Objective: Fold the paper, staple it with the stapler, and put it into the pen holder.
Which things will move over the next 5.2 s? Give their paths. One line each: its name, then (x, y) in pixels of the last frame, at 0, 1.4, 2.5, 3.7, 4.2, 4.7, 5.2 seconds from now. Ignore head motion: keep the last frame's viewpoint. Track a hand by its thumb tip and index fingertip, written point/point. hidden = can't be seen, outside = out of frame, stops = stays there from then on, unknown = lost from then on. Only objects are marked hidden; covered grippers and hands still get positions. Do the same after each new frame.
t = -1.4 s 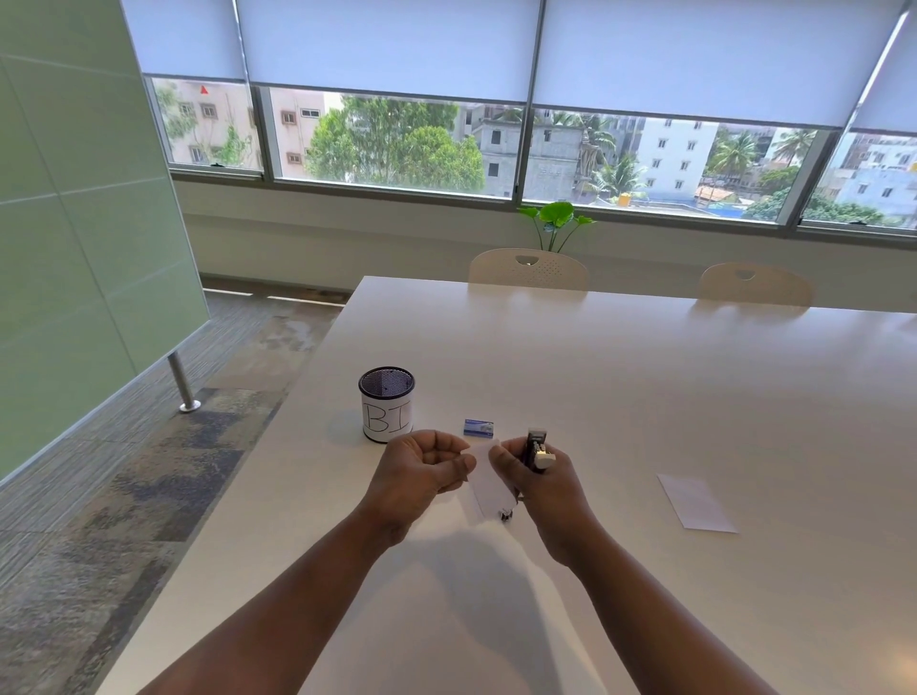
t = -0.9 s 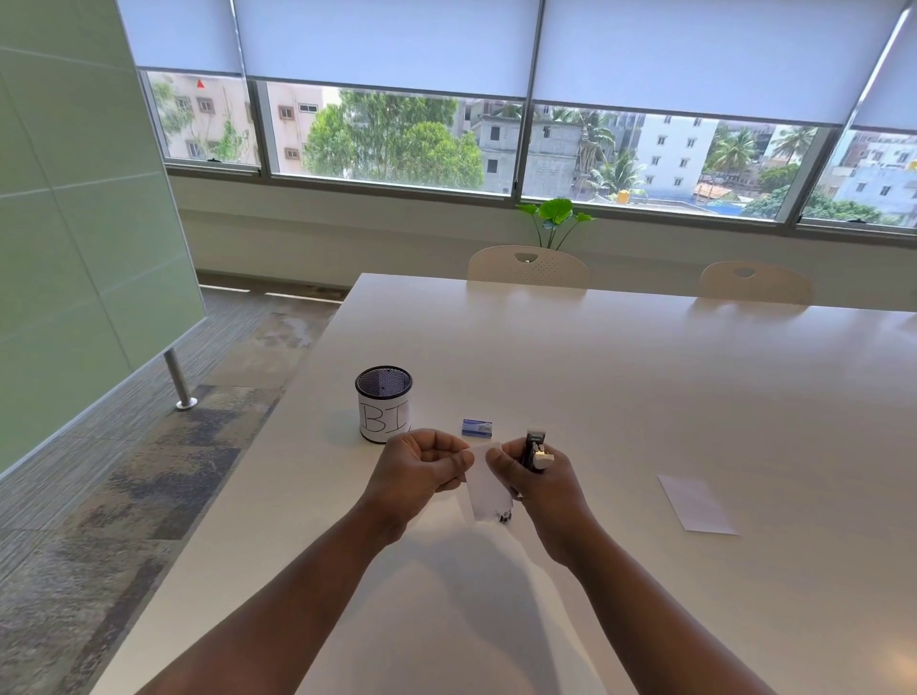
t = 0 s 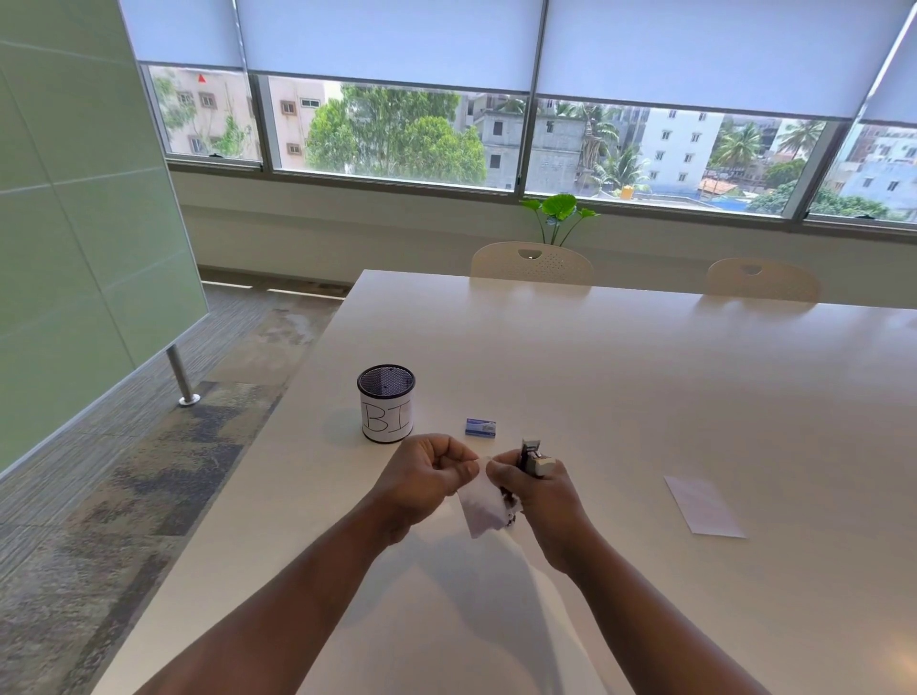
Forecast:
folded white paper: (483, 500) (465, 493) (455, 426) (476, 450) (474, 454) (475, 453) (461, 457)
silver and blue stapler: (532, 460) (511, 477) (498, 483) (484, 501) (484, 503) (482, 502) (527, 480)
left hand: (476, 467)/(478, 468) (454, 454)/(458, 456) (445, 439)/(443, 431) (462, 459)/(462, 452) (474, 459)/(482, 452) (462, 448)/(477, 448) (457, 458)/(456, 448)
right hand: (492, 467)/(489, 478) (485, 473)/(515, 502) (488, 451)/(480, 457) (471, 459)/(464, 453) (471, 462)/(463, 460) (470, 459)/(462, 457) (519, 459)/(520, 453)

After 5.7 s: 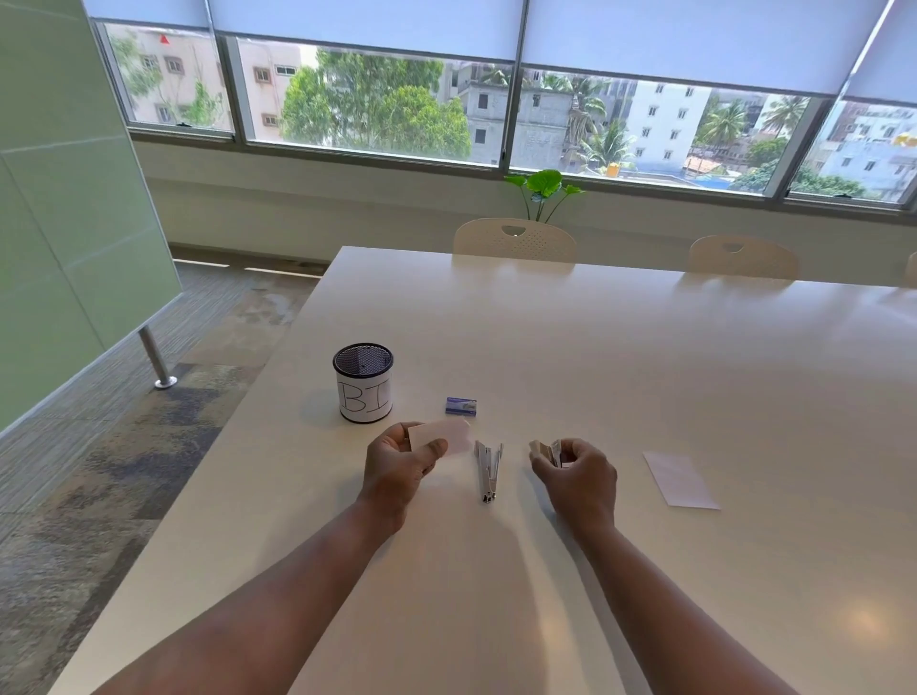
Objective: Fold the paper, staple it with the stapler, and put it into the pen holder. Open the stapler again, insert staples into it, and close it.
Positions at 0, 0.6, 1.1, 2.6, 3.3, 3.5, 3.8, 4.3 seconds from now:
folded white paper: (438, 437) (443, 450) (453, 448) (358, 360) hidden hidden hidden hidden
left hand: (443, 447)/(433, 434) (444, 453)/(438, 443) (442, 459)/(448, 450) (335, 435)/(341, 440) (343, 438)/(346, 448) (350, 442)/(352, 452) (427, 453)/(446, 444) (457, 470)/(467, 438)
right hand: (535, 448)/(557, 473) (526, 452)/(550, 469) (479, 428)/(476, 441) (377, 351)/(367, 353) (484, 403)/(471, 397) (504, 437)/(500, 428) (478, 463)/(500, 452) (491, 484)/(490, 468)

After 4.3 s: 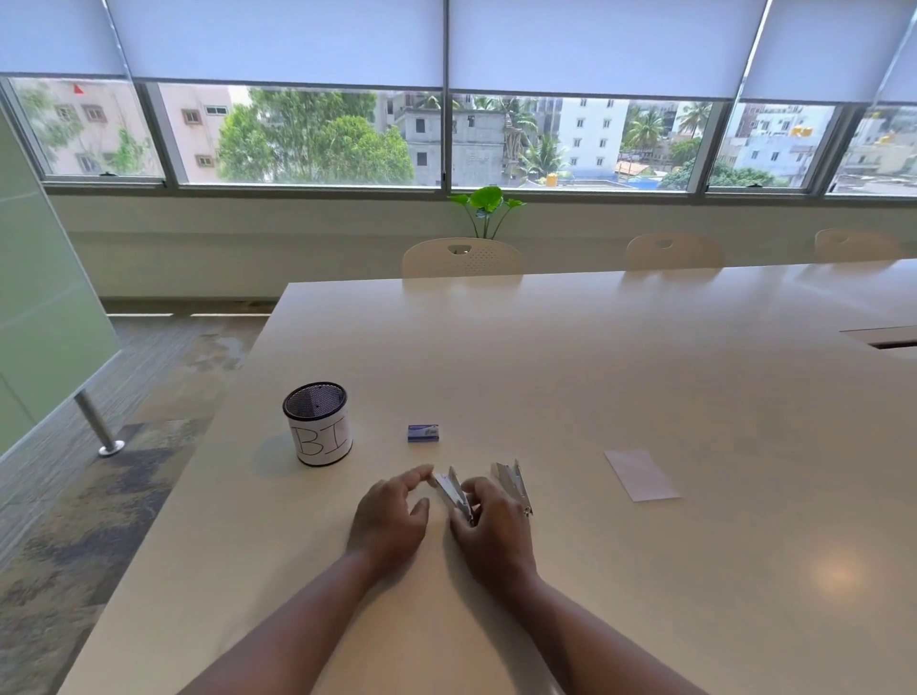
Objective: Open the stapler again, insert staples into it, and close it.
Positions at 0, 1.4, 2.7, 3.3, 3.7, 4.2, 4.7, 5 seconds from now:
silver metal stapler: (456, 494) (448, 499) (440, 509) (428, 513) (430, 523) (431, 527) stops
left hand: (423, 500)/(430, 466) (426, 479)/(412, 511) (425, 483)/(421, 470) (415, 479)/(421, 485) (414, 479)/(423, 474) stops
right hand: (459, 510)/(456, 493) (437, 495)/(456, 512) (432, 526)/(448, 530) (427, 555)/(413, 499) (428, 539)/(417, 484) (424, 506)/(416, 463) (423, 508)/(421, 485) (423, 513)/(421, 490)

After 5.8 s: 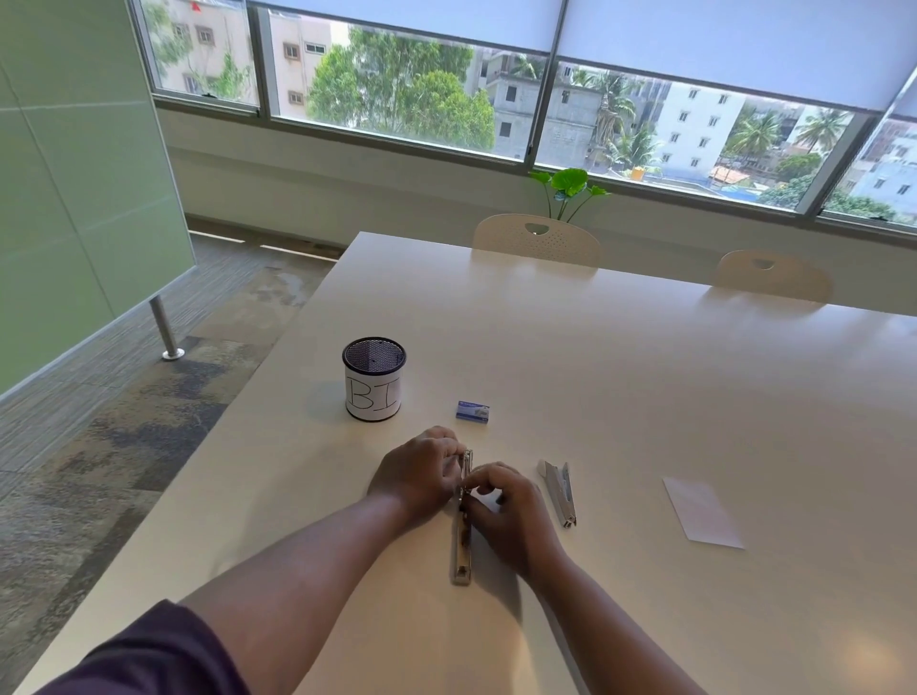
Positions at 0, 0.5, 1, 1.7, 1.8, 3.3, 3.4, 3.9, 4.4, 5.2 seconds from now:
left hand: (457, 461)/(466, 453) (449, 444)/(447, 412) (478, 412)/(471, 384) (473, 407)/(469, 397) stops
right hand: (468, 503)/(457, 491) (491, 459)/(495, 434) (486, 426)/(497, 398) (488, 414)/(483, 406) (488, 415)/(483, 406) (479, 423)/(484, 437) (485, 419)/(486, 428) (488, 411)/(487, 417) stops

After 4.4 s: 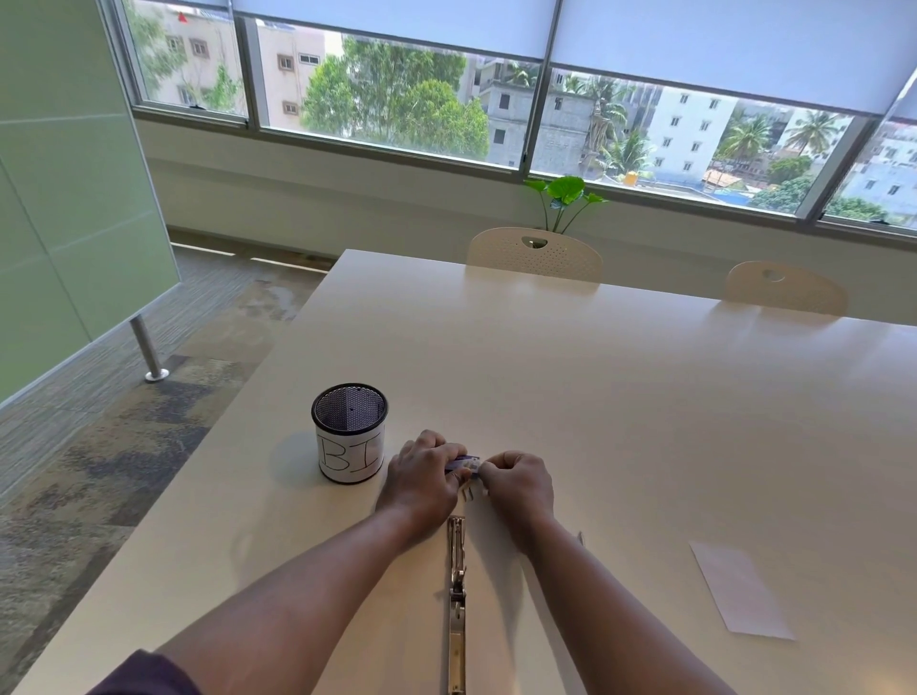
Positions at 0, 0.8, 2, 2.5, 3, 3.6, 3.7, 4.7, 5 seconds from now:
small strip of staples: (467, 493) (467, 493) (457, 509) (448, 523) (456, 531) (457, 529) (459, 529) (459, 528) hidden
left hand: (466, 465)/(466, 449) (470, 462)/(464, 445) (452, 512)/(459, 500) (452, 519)/(447, 531) (454, 540)/(446, 552) (456, 537)/(450, 547) (456, 534)/(452, 546) (455, 536)/(453, 546) (460, 542)/(458, 547)
right hand: (482, 467)/(479, 474) (484, 470)/(478, 474) (466, 516)/(465, 519) (490, 553)/(477, 538) (446, 592)/(465, 593) (449, 589)/(465, 591) (448, 590)/(466, 590) (448, 592)/(464, 585) (449, 591)/(465, 593)

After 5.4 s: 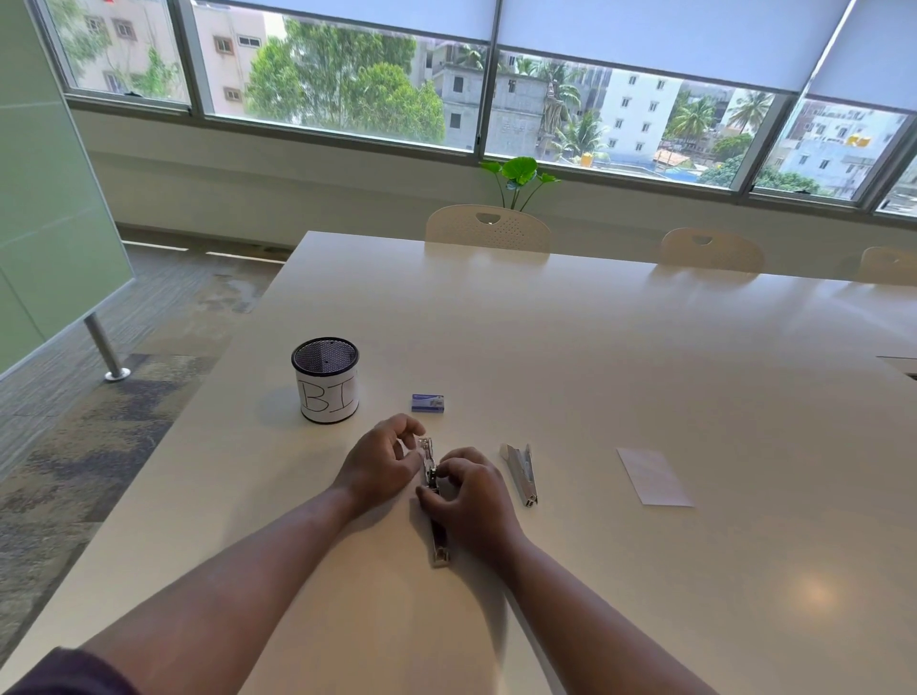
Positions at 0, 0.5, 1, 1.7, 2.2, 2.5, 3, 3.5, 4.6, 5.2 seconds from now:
right hand: (419, 489)/(431, 486) (422, 488)/(433, 489) (434, 476)/(437, 466) (426, 478)/(421, 468) (429, 476)/(429, 458) (433, 477)/(423, 455) (441, 476)/(431, 474) (429, 485)/(429, 482) (423, 485)/(428, 482) (428, 478)/(423, 473)

